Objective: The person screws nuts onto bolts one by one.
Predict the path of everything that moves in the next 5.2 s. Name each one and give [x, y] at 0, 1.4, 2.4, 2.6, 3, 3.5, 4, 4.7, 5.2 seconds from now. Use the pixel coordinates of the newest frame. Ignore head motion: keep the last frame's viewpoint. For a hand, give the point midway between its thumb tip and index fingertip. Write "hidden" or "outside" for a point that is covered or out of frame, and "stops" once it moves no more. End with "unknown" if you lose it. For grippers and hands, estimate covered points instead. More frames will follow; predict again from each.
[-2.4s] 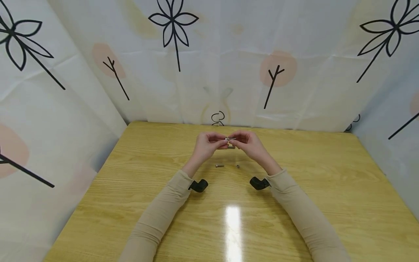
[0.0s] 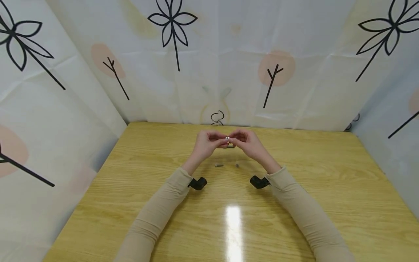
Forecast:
short silver bolt: [228, 138] [228, 136] [229, 151] stops
small silver hex nut: [228, 138] [225, 136] [227, 151] stops
left hand: [227, 139] [224, 137] [225, 151] [225, 150] [226, 151] [224, 151] [217, 150] [216, 162] [217, 164]
right hand: [228, 138] [229, 137] [233, 151] [234, 151] [234, 151] [234, 151] [237, 148] [237, 163] [236, 166]

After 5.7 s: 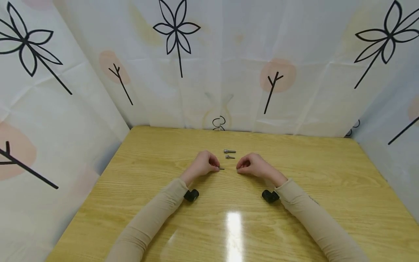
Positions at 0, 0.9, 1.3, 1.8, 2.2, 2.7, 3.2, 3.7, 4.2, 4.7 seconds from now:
thin silver bolt: [221, 169] [231, 150] stops
small silver hex nut: [238, 170] [237, 149] [235, 148] stops
left hand: [219, 169] [228, 150] stops
right hand: [236, 171] [237, 148] [235, 148] stops

